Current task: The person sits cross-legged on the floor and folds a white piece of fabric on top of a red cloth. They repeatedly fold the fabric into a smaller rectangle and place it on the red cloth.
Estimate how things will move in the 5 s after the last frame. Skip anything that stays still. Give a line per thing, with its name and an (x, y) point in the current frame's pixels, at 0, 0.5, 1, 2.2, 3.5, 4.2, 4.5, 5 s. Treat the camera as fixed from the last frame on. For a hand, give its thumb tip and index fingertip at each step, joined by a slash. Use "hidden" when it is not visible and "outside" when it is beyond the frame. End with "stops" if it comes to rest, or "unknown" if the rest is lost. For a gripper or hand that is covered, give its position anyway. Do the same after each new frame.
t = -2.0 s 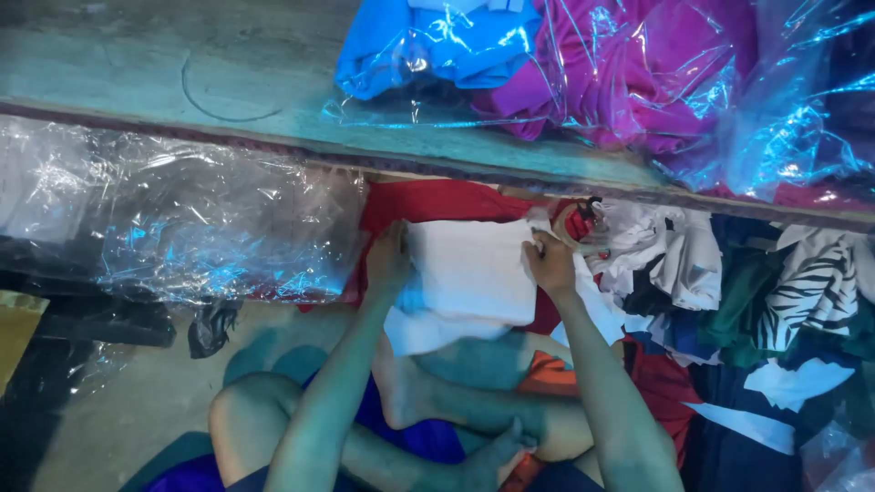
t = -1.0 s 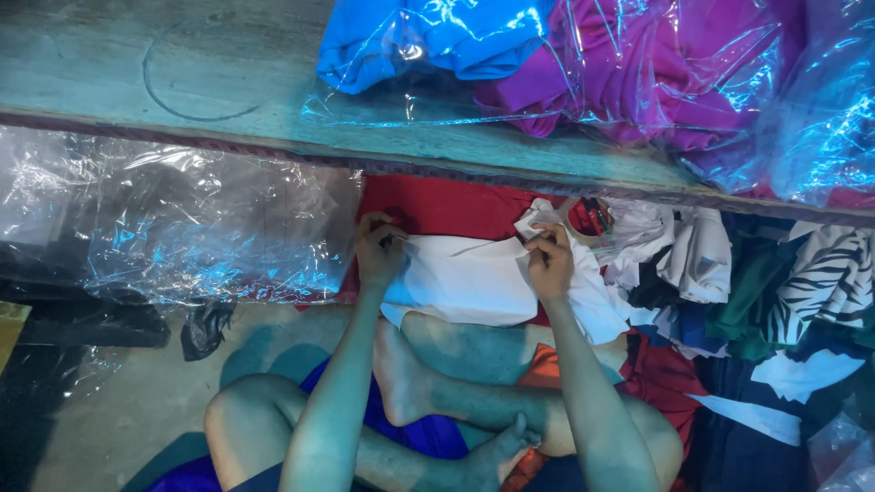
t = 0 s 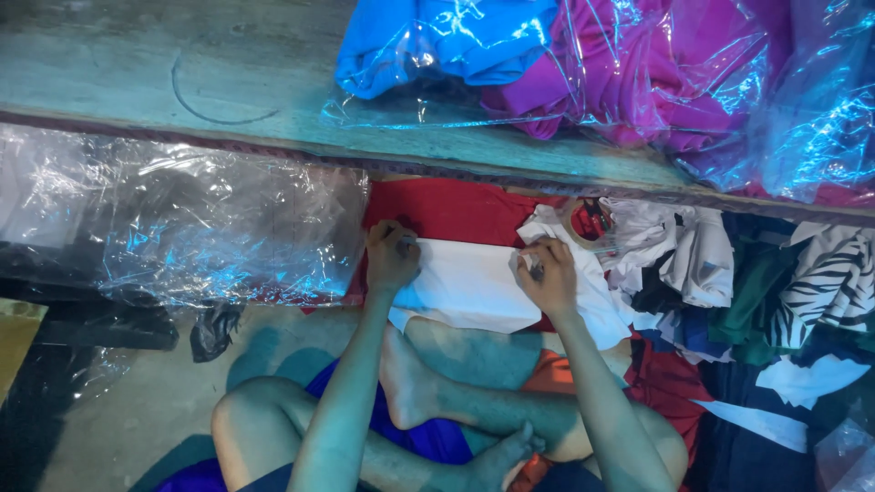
white fabric piece: (468, 283) (468, 284) (467, 283) (465, 290) (464, 298) (462, 293) (461, 295) (464, 301)
left hand: (412, 245)/(414, 241) (416, 243)/(414, 242) (416, 242)/(412, 238) (407, 261)/(407, 251) (405, 271)/(404, 268) (406, 261)/(408, 257) (404, 266)/(404, 258) (410, 278)/(408, 268)
right hand: (522, 259)/(525, 257) (526, 263)/(528, 256) (529, 261)/(533, 258) (530, 266)/(533, 263) (540, 293)/(536, 285) (522, 273)/(522, 265) (530, 274)/(528, 263) (527, 294)/(527, 281)

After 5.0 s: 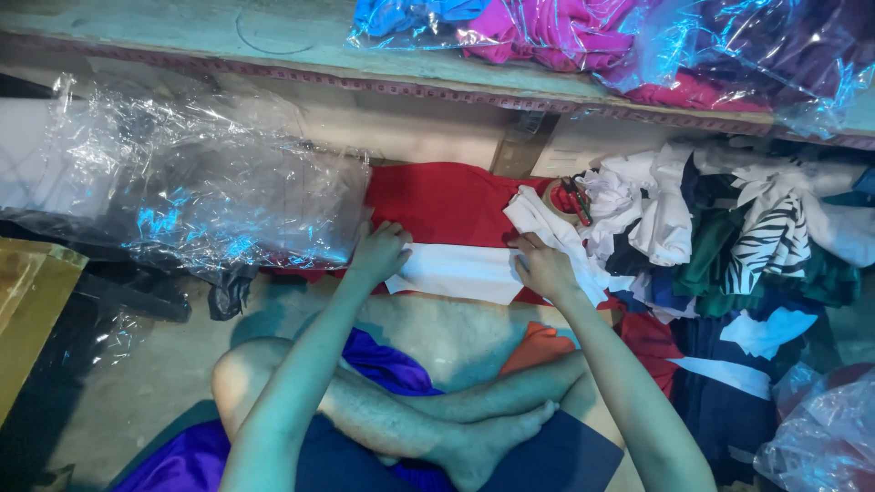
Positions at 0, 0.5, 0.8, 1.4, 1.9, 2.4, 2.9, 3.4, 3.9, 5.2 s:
white fabric piece: (458, 271) (456, 260) (458, 266) (456, 267) (456, 265) (458, 267) (457, 253) (456, 259) (456, 244) (465, 268)
left hand: (409, 252)/(407, 243) (403, 232)/(403, 228) (399, 259)/(402, 250) (404, 249)/(408, 243) (403, 250)/(403, 244) (421, 255)/(422, 246) (422, 237)/(423, 232) (421, 258)/(419, 250) (415, 239)/(413, 232) (409, 303)/(410, 293)
right hand: (515, 260)/(515, 250) (515, 242)/(516, 236) (521, 270)/(522, 262) (508, 259)/(509, 253) (515, 261)/(516, 253) (494, 264)/(491, 251) (494, 240)/(494, 235) (496, 263)/(495, 255) (497, 246)/(498, 237) (524, 245)/(523, 241)

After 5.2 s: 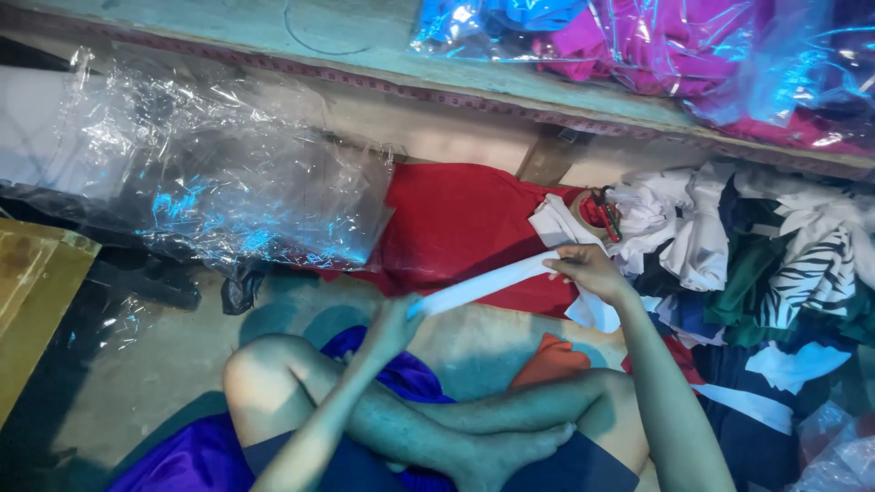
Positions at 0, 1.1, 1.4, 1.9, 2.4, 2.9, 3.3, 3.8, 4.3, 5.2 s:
white fabric piece: (485, 283) (412, 224) stops
white fabric piece: (563, 232) (563, 232) (563, 232) (591, 246) (564, 255) (556, 267) (562, 262) (570, 265) (539, 281) (521, 295)
left hand: (423, 314)/(425, 303) (404, 287)/(386, 293) (476, 286)/(467, 280) (576, 271)/(574, 261) (549, 256)/(544, 250) (537, 257)/(536, 243) (550, 254)/(540, 245) (564, 259)/(550, 261) (534, 266)/(521, 251) (500, 270)/(487, 260)
right hand: (549, 264)/(547, 259) (428, 158)/(440, 153) (526, 236)/(532, 238) (579, 277)/(592, 270) (550, 287)/(553, 280) (570, 309)/(569, 300) (569, 306)/(569, 297) (547, 282)/(565, 274) (548, 281)/(547, 276) (537, 280)/(534, 281)

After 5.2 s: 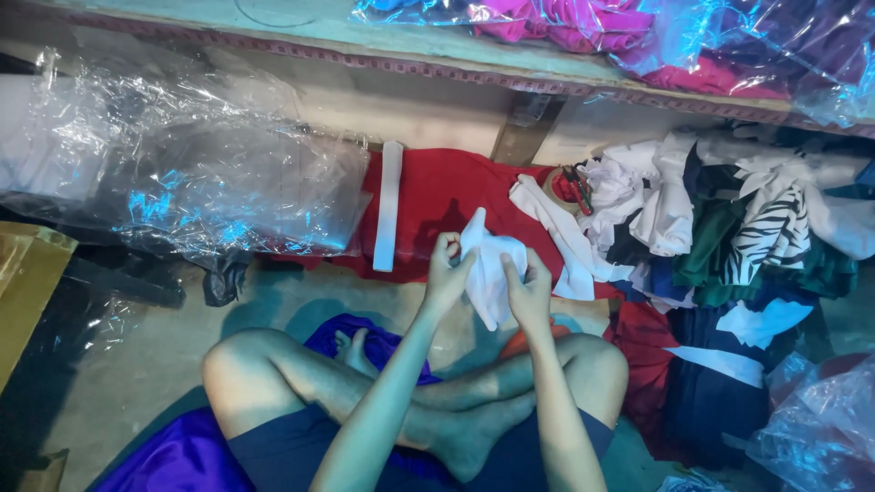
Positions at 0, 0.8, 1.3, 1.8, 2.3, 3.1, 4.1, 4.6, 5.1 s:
white fabric piece: (489, 268) (490, 265) (492, 271) (459, 276) (451, 305) (488, 283) (482, 292) (480, 291) (461, 262)
left hand: (474, 249)/(462, 241) (436, 238)/(445, 243) (436, 250)/(442, 248) (453, 256)/(462, 250) (451, 255)/(463, 250) (471, 251)/(476, 251) (424, 288)/(424, 297) (419, 287)/(425, 297) (388, 237)/(395, 235)
right hand: (507, 254)/(504, 255) (536, 248)/(521, 250) (555, 241)/(544, 241) (478, 275)/(488, 236) (460, 316)/(466, 305) (496, 286)/(500, 263) (523, 260)/(524, 238) (537, 261)/(533, 236) (549, 244)/(544, 227)

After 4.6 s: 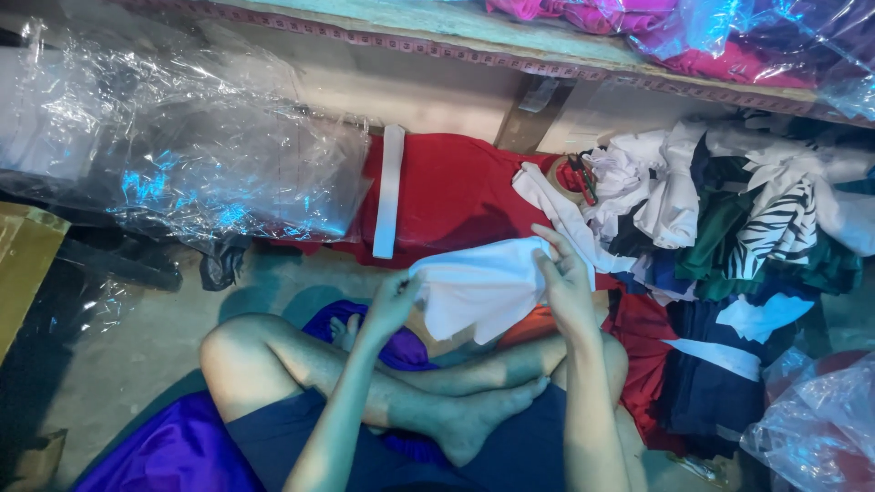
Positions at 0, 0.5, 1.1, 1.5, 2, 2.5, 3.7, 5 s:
white fabric piece: (481, 284) (463, 255) (469, 266) (460, 240) (454, 239) (456, 248) (457, 272) (465, 220)
left hand: (419, 278)/(425, 288) (389, 227)/(396, 225) (386, 232)/(391, 239) (390, 212)/(389, 201) (379, 209)/(375, 222) (392, 217)/(377, 191) (377, 271)/(381, 264) (401, 277)/(407, 272)
right hand: (540, 254)/(537, 229) (553, 238)/(549, 220) (547, 250)/(551, 232) (548, 236)/(555, 206) (545, 225)/(544, 211) (546, 221)/(552, 207) (545, 271)/(539, 270) (532, 282)/(526, 277)

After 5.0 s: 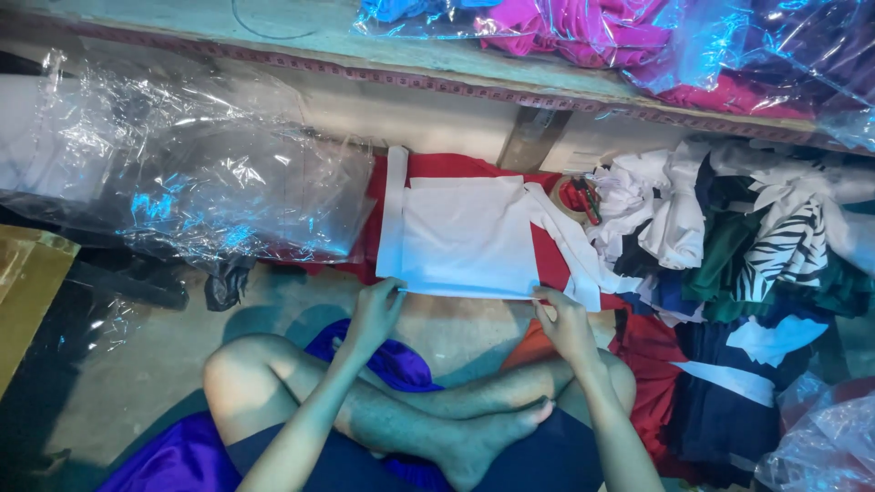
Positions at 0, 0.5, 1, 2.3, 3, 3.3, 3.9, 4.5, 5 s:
white fabric piece: (468, 238) (469, 239) (470, 214) (463, 219) (458, 340) (452, 325) (464, 241) (456, 249) (453, 257)
left hand: (403, 294)/(410, 289) (402, 282)/(408, 273) (438, 223)/(441, 203) (433, 262)/(414, 251) (428, 329)/(416, 304) (425, 316)/(415, 282) (452, 231)/(447, 206) (441, 219)/(441, 214) (427, 238)/(425, 238)
right hand: (535, 300)/(530, 295) (543, 291)/(537, 281) (506, 214)/(509, 198) (437, 221)/(434, 219) (506, 316)/(496, 315) (493, 310)/(489, 310) (494, 218)/(501, 217) (490, 215)/(489, 209) (495, 252)/(491, 247)

